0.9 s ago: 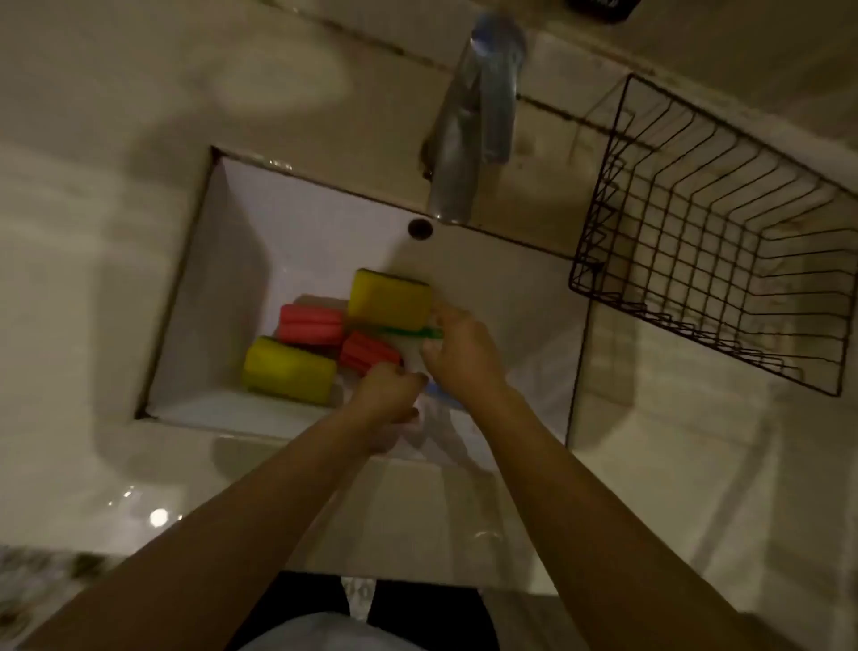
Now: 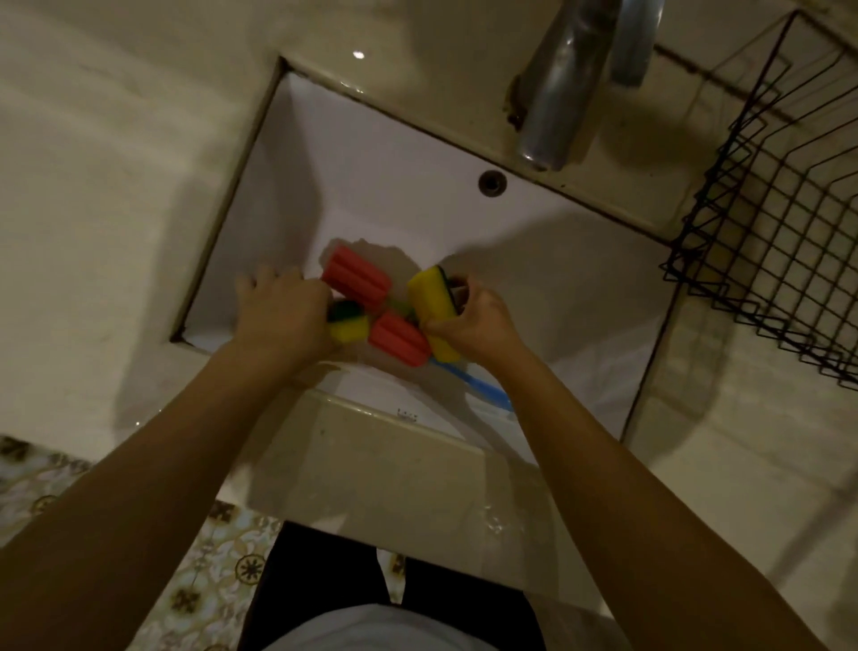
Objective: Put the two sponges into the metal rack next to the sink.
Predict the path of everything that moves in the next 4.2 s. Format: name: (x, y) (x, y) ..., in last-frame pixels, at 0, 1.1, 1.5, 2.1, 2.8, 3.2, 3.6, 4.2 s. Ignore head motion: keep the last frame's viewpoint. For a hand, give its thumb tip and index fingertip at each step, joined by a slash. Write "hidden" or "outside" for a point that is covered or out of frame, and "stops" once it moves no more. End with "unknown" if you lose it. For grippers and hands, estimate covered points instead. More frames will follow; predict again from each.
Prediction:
yellow and green sponge: (341, 322) (686, 288) outside (785, 160) (783, 171) stops
yellow and green sponge: (437, 311) outside outside outside outside (808, 129) (773, 139) (822, 152)
left hand: (356, 345)/(319, 315) (659, 343)/(688, 233) (842, 288)/outside (764, 215)/(819, 149) (730, 176)/(755, 56) (709, 186)/(735, 76) (707, 184)/(730, 65) (771, 150)/(727, 105)
right hand: (420, 319)/(441, 286) (807, 447)/(826, 342) outside outside outside (761, 157)/(793, 114) (732, 163)/(787, 99) outside

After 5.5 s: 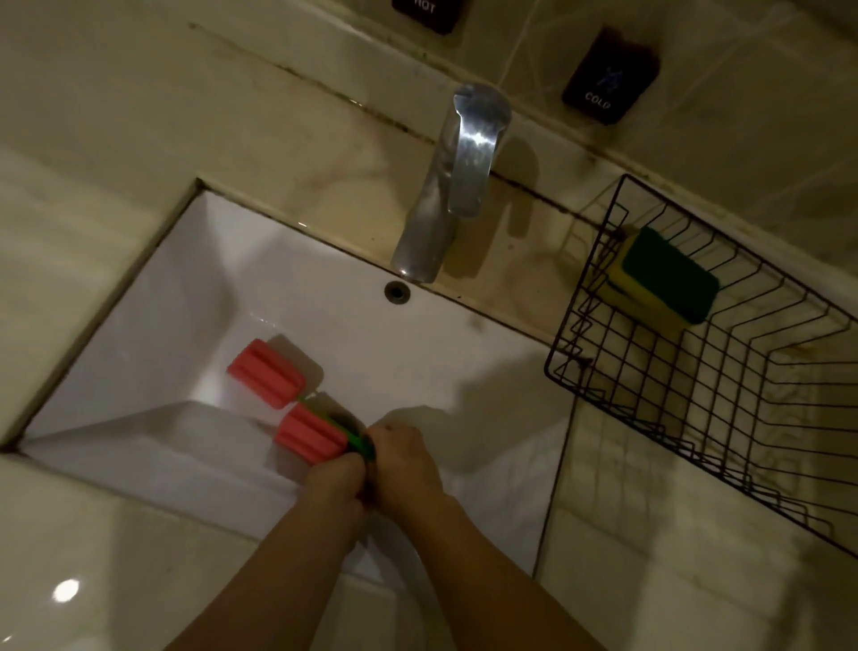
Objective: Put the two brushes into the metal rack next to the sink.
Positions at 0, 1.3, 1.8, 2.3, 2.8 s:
red sponge brush with green handle: (292, 389) (794, 368) (690, 364) (643, 342) hidden
red sponge brush with blue handle: (331, 444) (625, 467) (666, 435) (674, 413) (731, 415)
left hand: (368, 469)/(372, 451) (631, 468)/(652, 477) (678, 445)/(689, 442) (686, 433)/(695, 432) (741, 438)/(742, 421)
right hand: (365, 453)/(370, 448) (834, 464)/(803, 478) (760, 413)/(751, 417) (710, 393)/(694, 373) (710, 408)/(698, 408)

